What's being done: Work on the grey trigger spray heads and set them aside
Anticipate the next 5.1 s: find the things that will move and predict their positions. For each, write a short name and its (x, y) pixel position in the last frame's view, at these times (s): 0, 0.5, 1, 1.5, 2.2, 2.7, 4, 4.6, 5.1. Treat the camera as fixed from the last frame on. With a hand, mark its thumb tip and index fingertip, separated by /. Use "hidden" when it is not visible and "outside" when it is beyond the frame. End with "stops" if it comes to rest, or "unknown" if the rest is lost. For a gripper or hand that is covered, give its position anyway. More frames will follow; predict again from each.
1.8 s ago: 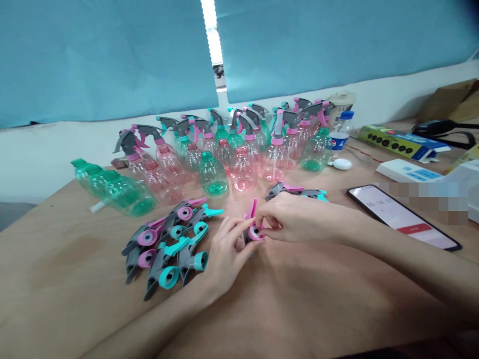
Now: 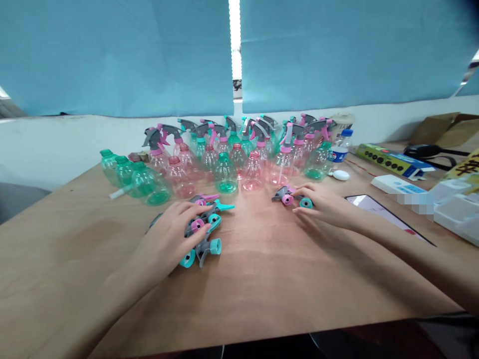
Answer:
grey spray head with pink collar: (285, 195) (283, 195) (265, 232) (262, 228) (264, 229) (268, 227) (267, 228) (265, 224) (260, 220)
small white gasket: hidden hidden hidden (270, 228) (271, 231) (274, 229) hidden (281, 217) (284, 210)
left hand: (209, 223)/(211, 210) (268, 230)/(273, 229) (275, 238)/(273, 228) (271, 236)/(271, 222) (271, 239)/(277, 220) (273, 238)/(281, 224) (276, 238)/(280, 220) (273, 233)/(276, 218) (269, 227)/(264, 214)
right hand: (296, 208)/(293, 200) (282, 201)/(285, 200) (287, 221)/(286, 217) (280, 235)/(277, 230) (278, 247)/(273, 228) (277, 254)/(275, 226) (282, 226)/(278, 232) (284, 220)/(280, 214) (287, 210)/(281, 207)

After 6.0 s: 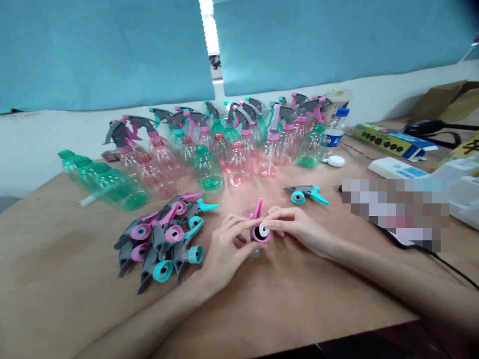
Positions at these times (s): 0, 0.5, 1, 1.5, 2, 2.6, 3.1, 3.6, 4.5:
grey spray head with pink collar: (257, 230) (257, 231) (256, 231) (253, 229) (252, 229) (253, 228) (254, 235) (185, 223) (181, 232)
grey spray head with teal collar: (303, 192) (303, 192) (303, 192) (303, 192) (303, 192) (303, 192) (303, 192) (296, 196) (275, 208)
small white gasket: (264, 229) (261, 234) (261, 233) hidden hidden (258, 230) (259, 236) (197, 224) hidden
left hand: (263, 244)/(265, 222) (262, 243)/(264, 222) (263, 243)/(265, 221) (260, 241)/(263, 227) (260, 242)/(264, 224) (259, 239)/(262, 221) (263, 245)/(263, 229) (196, 230)/(203, 212) (240, 248)/(248, 244)
right hand: (265, 226)/(273, 237) (269, 225)/(265, 219) (271, 236)/(266, 231) (266, 236)/(263, 235) (267, 235)/(268, 235) (288, 224)/(281, 219) (264, 248)/(265, 241) (286, 210)/(285, 190) (276, 214)/(265, 211)

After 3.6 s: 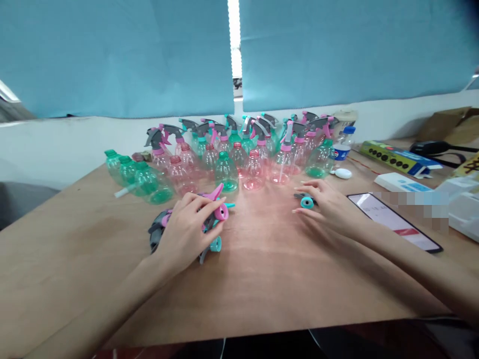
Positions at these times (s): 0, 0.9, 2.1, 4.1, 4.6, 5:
grey spray head with pink collar: (214, 210) (208, 221) stops
grey spray head with teal collar: (306, 199) (286, 208) (264, 224) (264, 223) (266, 227) (264, 222)
left hand: (221, 218)/(228, 203) (257, 237)/(264, 234) (268, 247)/(267, 224) (253, 249)/(256, 227) (269, 236)/(271, 225) (266, 231)/(266, 224)
right hand: (297, 210)/(296, 193) (287, 213)/(278, 210) (269, 230)/(267, 224) (270, 231)/(267, 224) (271, 230)/(272, 212) (275, 226)/(274, 223)

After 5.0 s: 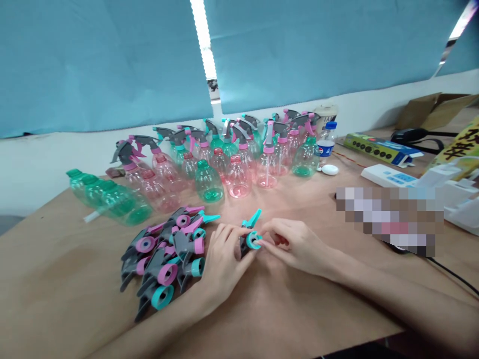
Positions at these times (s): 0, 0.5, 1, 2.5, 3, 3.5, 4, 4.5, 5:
small white gasket: (254, 240) (254, 239) hidden (263, 233) (264, 232) (259, 239) stops
right hand: (261, 243)/(261, 239) (256, 253)/(252, 237) (257, 249)/(257, 246) (262, 237)/(269, 237) (262, 232)/(257, 235) (260, 238)/(257, 234) (261, 241)/(259, 232) (266, 244)/(265, 245) (267, 244)/(260, 245)

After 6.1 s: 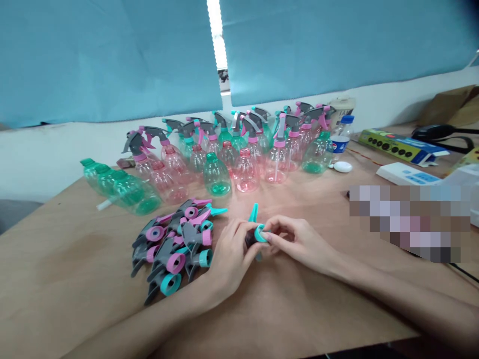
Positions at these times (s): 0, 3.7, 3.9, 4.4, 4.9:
grey spray head with pink collar: (167, 256) (167, 256) (167, 256) (174, 263) (173, 257)
grey spray head with pink collar: (195, 237) (195, 237) (195, 237) (196, 241) (206, 233)
grey spray head with teal collar: (255, 232) (224, 235) (224, 235) (216, 238) (223, 233)
grey spray head with teal collar: (162, 282) (162, 282) (162, 282) (171, 285) (174, 283)
pile of grey spray heads: (173, 235) (173, 235) (173, 235) (182, 240) (187, 239)
left hand: (261, 240)/(261, 231) (119, 262)/(127, 249) (139, 238)/(143, 228) (175, 244)/(165, 219) (162, 238)/(161, 216)
right hand: (264, 236)/(262, 238) (244, 253)/(245, 233) (225, 275)/(217, 228) (198, 267)/(193, 219) (202, 254)/(203, 218)

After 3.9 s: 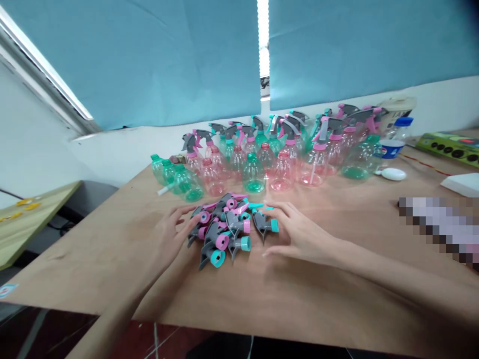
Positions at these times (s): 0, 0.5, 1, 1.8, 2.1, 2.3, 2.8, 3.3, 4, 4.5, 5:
grey spray head with pink collar: (214, 235) (219, 239) (218, 234) (225, 227) stops
grey spray head with pink collar: (236, 223) (236, 225) (245, 219) (241, 213) stops
grey spray head with teal collar: (264, 222) (253, 226) (258, 222) (263, 220) stops
grey spray head with teal collar: (210, 255) (216, 257) (218, 255) (220, 253) (205, 267) (208, 251) (309, 242) (303, 234) (302, 232) (304, 233) (304, 224)
left hand: (200, 213)/(198, 208) (221, 224)/(211, 204) (212, 217)/(209, 200) (223, 263)/(228, 250) (211, 274)/(209, 262) (219, 259)/(214, 247) (317, 255)/(320, 245) (312, 247)/(314, 233) (305, 242)/(312, 227) (308, 244)/(311, 227) (305, 239)/(309, 217)
right hand: (266, 254)/(259, 215) (240, 245)/(236, 206) (243, 236)/(243, 206) (259, 232)/(254, 207) (296, 221)/(290, 207) (314, 218)/(308, 207) (341, 219)/(336, 217) (325, 220)/(321, 220) (313, 243)/(310, 230) (310, 248)/(310, 239) (316, 232)/(307, 222)

